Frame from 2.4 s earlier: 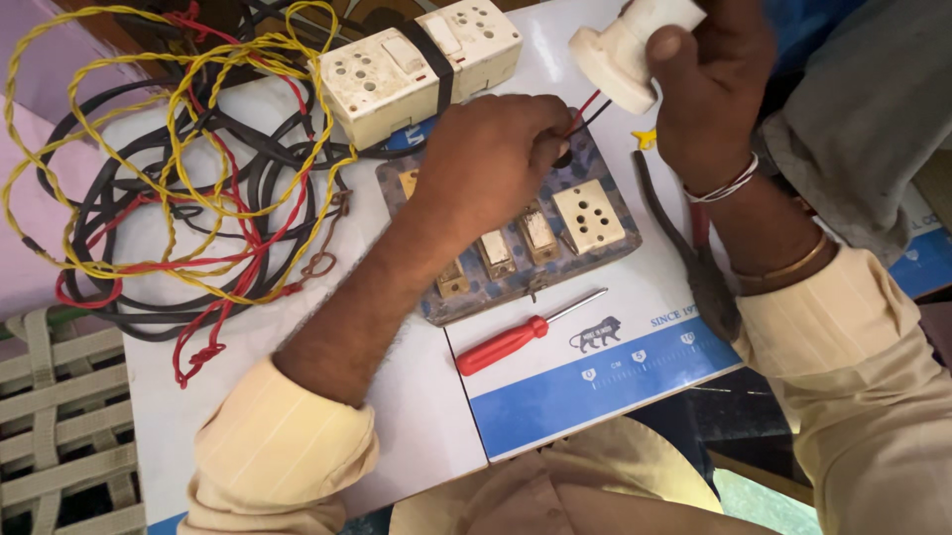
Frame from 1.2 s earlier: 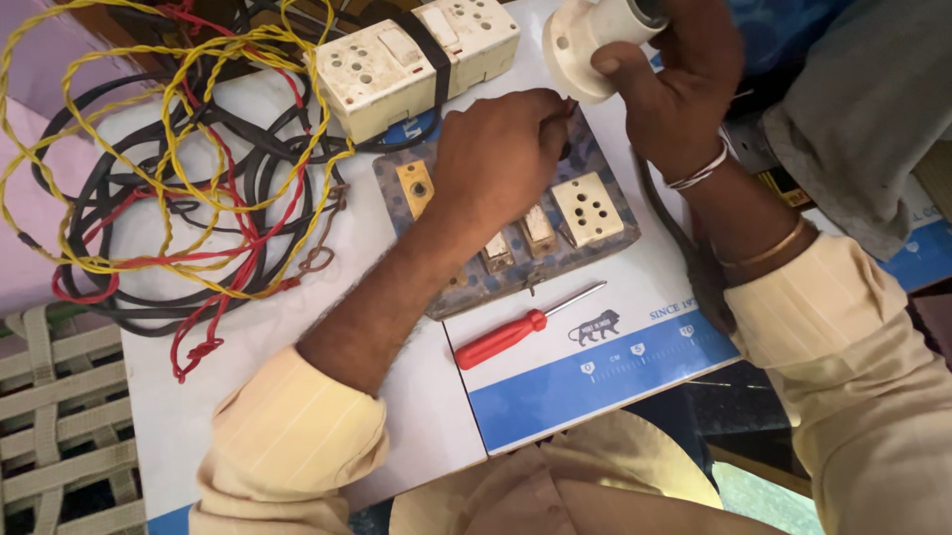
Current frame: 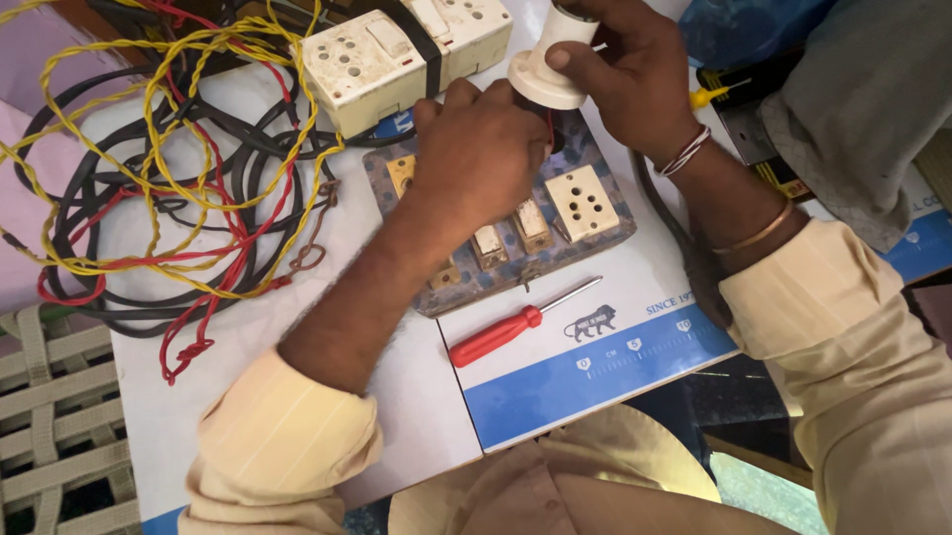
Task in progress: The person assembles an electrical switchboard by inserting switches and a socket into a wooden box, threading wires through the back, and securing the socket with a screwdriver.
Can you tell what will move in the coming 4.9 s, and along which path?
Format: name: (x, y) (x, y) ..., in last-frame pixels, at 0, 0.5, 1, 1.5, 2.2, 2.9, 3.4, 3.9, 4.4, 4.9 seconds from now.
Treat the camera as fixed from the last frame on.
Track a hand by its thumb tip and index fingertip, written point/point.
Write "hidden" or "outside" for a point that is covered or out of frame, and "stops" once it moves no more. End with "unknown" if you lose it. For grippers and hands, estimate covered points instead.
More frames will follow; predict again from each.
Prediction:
white bulb holder: (555, 59) (551, 74) (562, 57) (548, 87) (567, 57) (558, 61) stops
left hand: (537, 153)/(540, 149) (510, 130)/(493, 125) (502, 129)/(499, 116) (493, 113)/(489, 110) (526, 168)/(514, 116) (549, 244)/(542, 226) (422, 224)/(412, 211) (377, 257)/(367, 254) (530, 307)/(558, 282) (539, 314)/(559, 278)
right hand: (556, 56)/(562, 6) (546, 76)/(554, 16) (558, 53)/(566, 5) (543, 86)/(544, 31) (573, 38)/(564, 25) (565, 40)/(557, 35) (566, 45)/(553, 27) (564, 51)/(550, 14) (571, 35)/(555, 12) (563, 38)/(550, 12)

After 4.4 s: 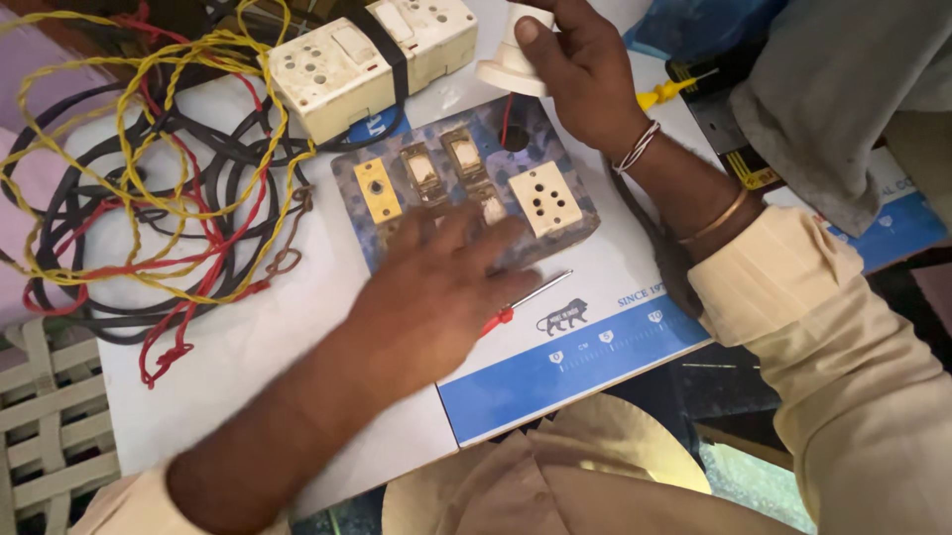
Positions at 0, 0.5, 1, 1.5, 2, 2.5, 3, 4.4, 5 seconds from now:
white bulb holder: (515, 55) (510, 61) (509, 98) (509, 109) (517, 69) (502, 83) (505, 71) (504, 68) (498, 74)
blue patterned wooden switchboard box: (467, 196) (469, 197) (470, 190) (470, 206) (469, 192) (469, 191) (467, 172) (462, 171) (457, 174)
left hand: (491, 300)/(519, 275) (498, 307)/(517, 270) (488, 280)/(510, 245) (494, 312)/(514, 282) (489, 287)/(510, 253) (468, 221)/(495, 197) (458, 145)/(456, 108) (517, 168)/(510, 143) (508, 177)/(502, 165)
right hand: (526, 31)/(511, 9) (518, 34)/(505, 10) (502, 82)/(483, 52) (516, 120)/(482, 61) (513, 45)/(499, 32) (506, 78)/(481, 42) (617, 162)/(503, 14) (552, 164)/(498, 23) (531, 160)/(493, 24)

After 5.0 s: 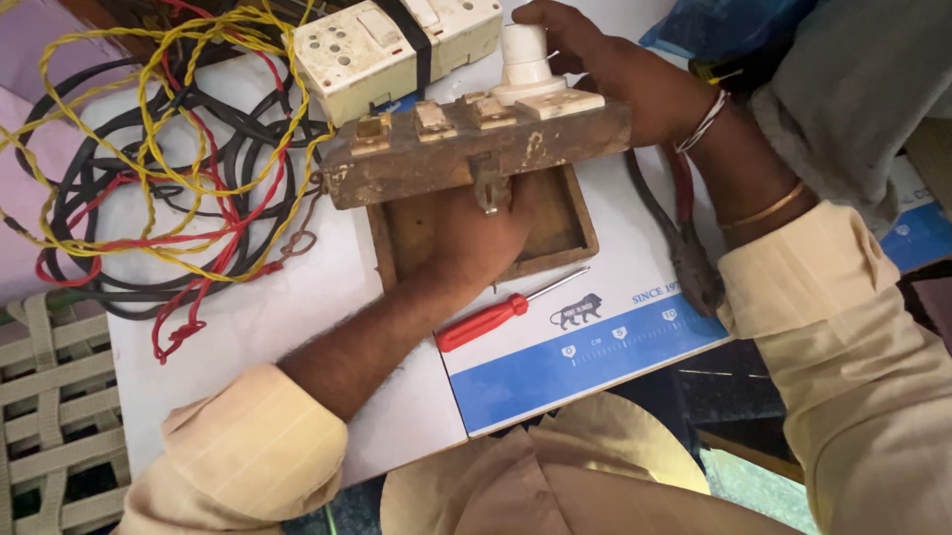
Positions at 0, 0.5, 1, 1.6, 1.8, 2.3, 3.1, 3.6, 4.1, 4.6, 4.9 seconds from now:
white bulb holder: (527, 65) (522, 73) (530, 74) (532, 103) (537, 101) (536, 105) (535, 110) (544, 110) (543, 107) (549, 124) (553, 100)
blue patterned wooden switchboard box: (478, 166) (478, 179) (490, 170) (486, 195) (493, 197) (486, 191) (490, 204) stops
small metal screw: hidden (368, 286) (368, 286) (368, 286) (368, 286) (368, 286) (368, 286) (422, 233) (487, 169) (567, 90) (623, 17)
left hand: (531, 172)/(524, 160) (545, 224)/(540, 220) (512, 294)/(517, 264) (472, 285)/(486, 211) (483, 286)/(495, 211) (485, 293)/(493, 218) (453, 278)/(409, 139) (379, 365)/(406, 341) (383, 362)/(411, 334) (554, 83)/(558, 75) (561, 108)/(542, 34)
right hand: (554, 156)/(526, 14) (544, 114)/(527, 26) (540, 117)/(535, 27) (565, 151)/(541, 66) (585, 180)/(543, 65) (575, 153)/(549, 87) (539, 128)/(528, 52) (570, 103)/(553, 33) (555, 115)/(541, 41) (571, 111)/(581, 85) (634, 31)/(645, 19)

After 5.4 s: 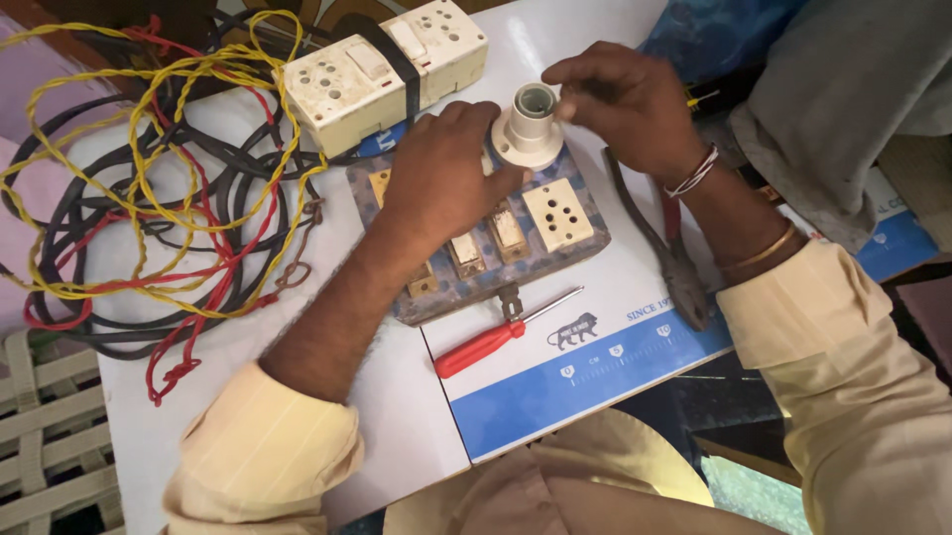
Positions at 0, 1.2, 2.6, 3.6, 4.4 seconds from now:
left hand: (517, 178)/(495, 120) (478, 156)/(489, 101) (524, 190)/(513, 134) (519, 186)/(509, 132) (533, 169)/(517, 126)
right hand: (554, 116)/(548, 82) (539, 164)/(537, 115) (556, 117)/(556, 104) (568, 82)/(574, 74) (568, 110)/(557, 103)

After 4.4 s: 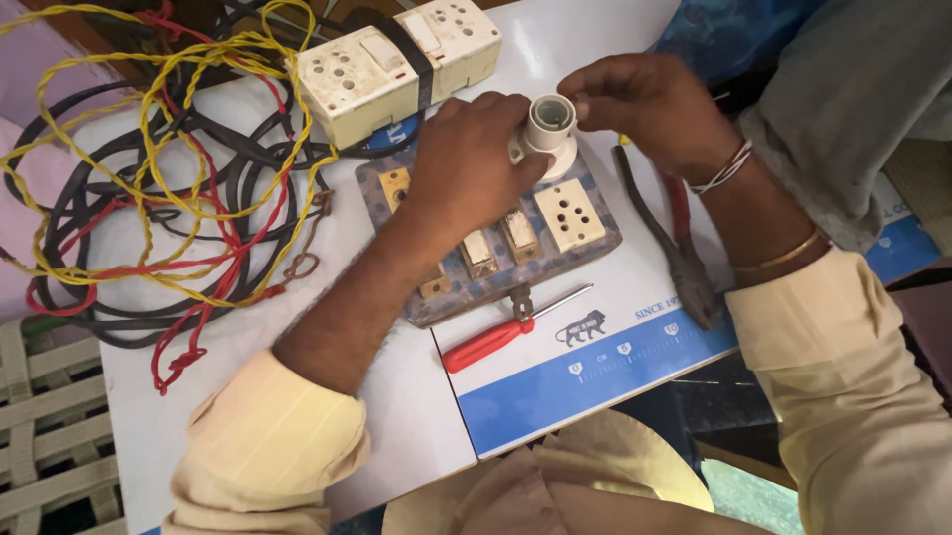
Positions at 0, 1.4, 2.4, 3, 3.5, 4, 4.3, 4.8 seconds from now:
red-handled screwdriver: (513, 328) (513, 328) (513, 328) (498, 355) (557, 207) (624, 38) (614, 55) (619, 48)
right hand: (580, 105)/(569, 98) (605, 130)/(578, 129) (606, 252)/(579, 250) (531, 372)/(499, 335) unknown

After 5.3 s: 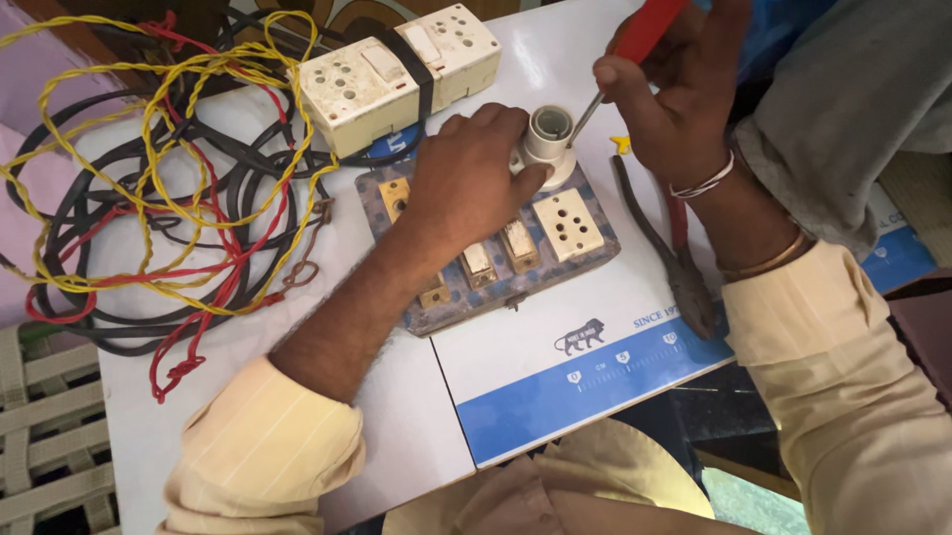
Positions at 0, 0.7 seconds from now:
red-handled screwdriver: (619, 59) (593, 48)
left hand: (541, 175)/(523, 130) (552, 154)/(534, 104)
right hand: (604, 70)/outside (585, 50)/(594, 41)

